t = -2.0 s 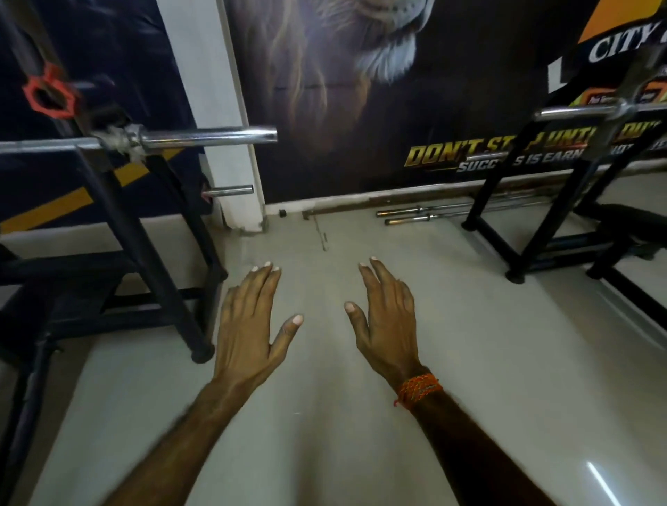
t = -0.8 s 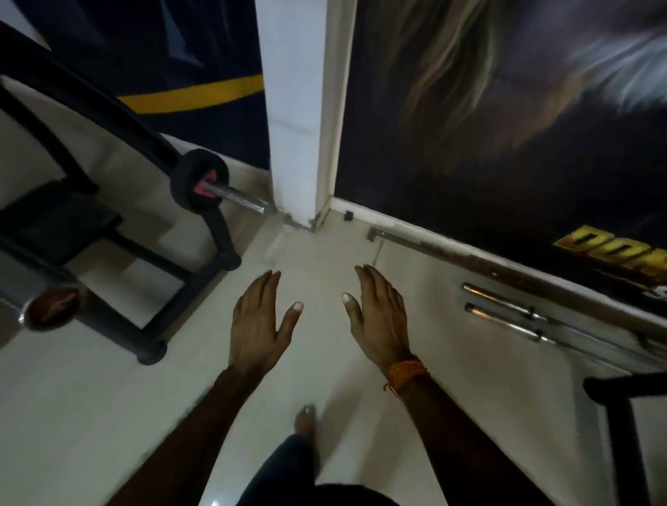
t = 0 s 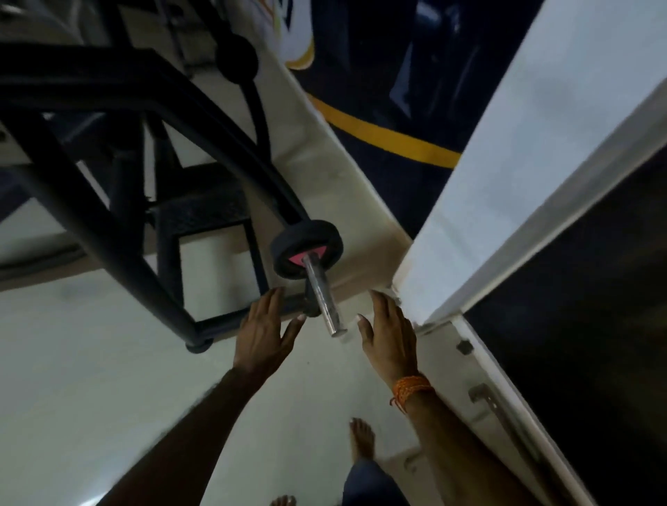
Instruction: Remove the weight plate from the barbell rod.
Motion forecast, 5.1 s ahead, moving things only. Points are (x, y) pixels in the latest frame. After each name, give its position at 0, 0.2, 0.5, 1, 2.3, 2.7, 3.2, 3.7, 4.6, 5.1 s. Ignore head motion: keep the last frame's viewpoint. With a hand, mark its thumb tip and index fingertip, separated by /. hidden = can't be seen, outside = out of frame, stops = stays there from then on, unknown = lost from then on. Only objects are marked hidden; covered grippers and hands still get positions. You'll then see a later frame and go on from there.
black weight plate with pink triangle: (307, 252) (307, 252) (307, 252) (309, 253) (346, 454) outside outside outside outside outside
left hand: (302, 314)/(282, 291) (308, 283)/(286, 269) (298, 262)/(278, 252) (290, 263)/(276, 260) (305, 503)/(279, 493) outside unknown
right hand: (360, 320)/(372, 295) (360, 281)/(368, 260) (336, 256)/(345, 237) (326, 253)/(342, 244) (386, 474)/(405, 426) outside unknown

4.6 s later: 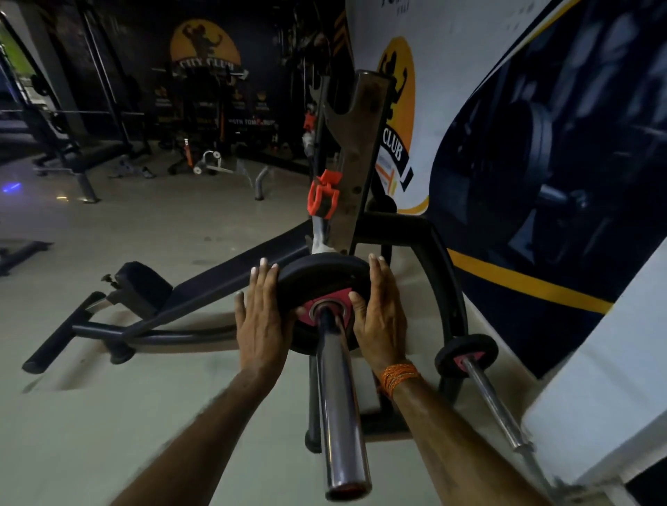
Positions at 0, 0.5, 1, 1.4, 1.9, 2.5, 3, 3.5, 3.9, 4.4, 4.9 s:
black weight plate with pink triangle: (325, 304) (323, 277) stops
black weight plate with pink triangle: (466, 356) (466, 356) (466, 356) (466, 356) (466, 356) (466, 356) (467, 355) (504, 420) (570, 499) outside outside
left hand: (299, 306)/(273, 267) (298, 280)/(274, 246) (326, 261)/(297, 228) (507, 295)/(461, 250) (510, 347)/(474, 321) (468, 359)/(444, 343) (450, 356)/(444, 354) (485, 423)/(476, 412) (541, 503)/(536, 498) outside outside
right hand: (353, 289)/(375, 256) (343, 261)/(362, 234) (379, 266)/(396, 234) (528, 296)/(539, 261) (558, 338)/(560, 316) (497, 353)/(503, 334) (486, 356)/(488, 347) (529, 423)/(530, 409) (600, 492)/(595, 477) outside outside/(541, 477)

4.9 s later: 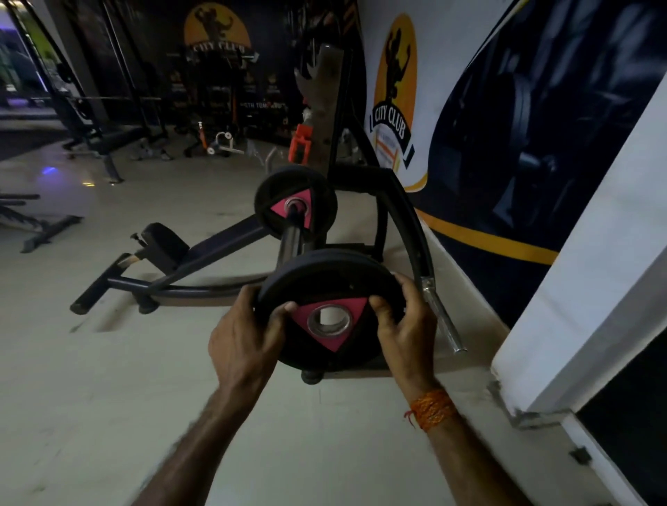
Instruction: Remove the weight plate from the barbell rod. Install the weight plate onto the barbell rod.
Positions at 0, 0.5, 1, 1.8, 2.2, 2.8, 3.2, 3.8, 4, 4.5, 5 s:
black weight plate with pink triangle: (329, 312) (284, 291) (285, 258) (294, 208) (295, 209) (293, 208) (293, 208) (293, 208) (293, 208) hidden hidden
left hand: (289, 300)/(268, 285) (245, 279)/(229, 270) (259, 250)/(234, 215) (271, 201)/(259, 179) (271, 200)/(261, 178) (261, 244)/(247, 212) (237, 333)/(223, 288) (120, 390)/(106, 354) (77, 364)/(63, 335) outside outside
right hand: (377, 291)/(385, 270) (319, 271)/(336, 254) (311, 243)/(331, 212) (310, 201)/(327, 175) (311, 198)/(326, 172) (325, 235)/(335, 206) (310, 317)/(325, 276) (184, 370)/(198, 333) (131, 348)/(144, 316) (45, 280)/(60, 261) outside/(4, 215)

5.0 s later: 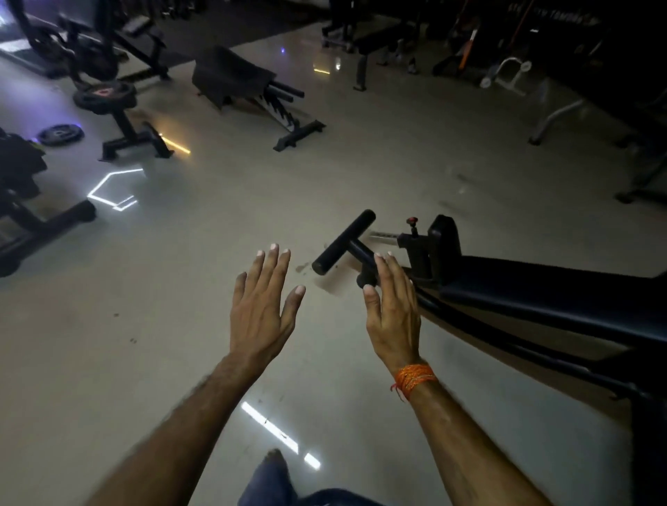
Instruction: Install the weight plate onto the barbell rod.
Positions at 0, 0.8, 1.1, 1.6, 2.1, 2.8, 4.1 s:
left hand: (298, 286)/(282, 251) (277, 105)/(276, 93) (297, 75)/(297, 67) (366, 63)/(371, 58) (448, 54)/(455, 51) (577, 46)/(588, 46) outside
right hand: (369, 284)/(379, 255) (318, 123)/(328, 114) (332, 93)/(342, 86) (388, 77)/(400, 74) (467, 70)/(479, 71) (587, 55)/(602, 56) outside

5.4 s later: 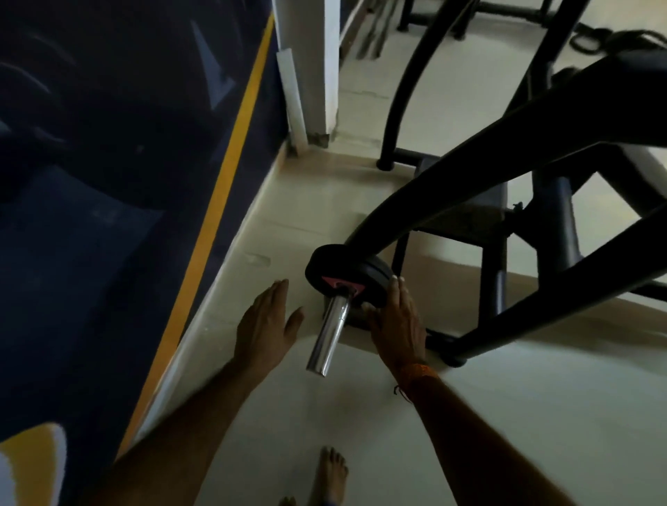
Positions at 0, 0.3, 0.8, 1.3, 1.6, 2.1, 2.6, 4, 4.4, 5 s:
black weight plate with pink triangle: (347, 282) (350, 281) (348, 287) (325, 351) (306, 434) outside hidden outside outside outside
left hand: (302, 309)/(282, 283) (329, 276)/(311, 254) (321, 283)/(309, 272) (289, 352)/(282, 340) (265, 439)/(257, 420) outside unknown
right hand: (365, 309)/(395, 279) (363, 293)/(389, 279) (373, 308)/(383, 301) (344, 367)/(362, 360) (331, 453)/(351, 453) outside unknown

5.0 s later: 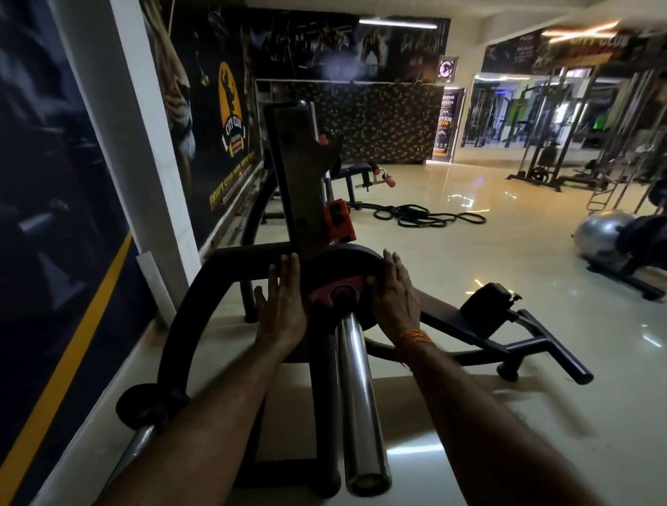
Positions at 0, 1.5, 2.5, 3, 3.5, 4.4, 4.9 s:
black weight plate with pink triangle: (152, 408) (152, 408) (124, 460) outside outside outside (367, 459)
left hand: (309, 296)/(291, 254) (90, 410)/(81, 392) (89, 473)/(89, 455) outside outside outside/(286, 474) (327, 445)/(291, 405)
right hand: (370, 276)/(387, 250) (151, 411)/(178, 383) (155, 461)/(160, 447) outside outside (444, 498)/(461, 439) (426, 438)/(437, 391)

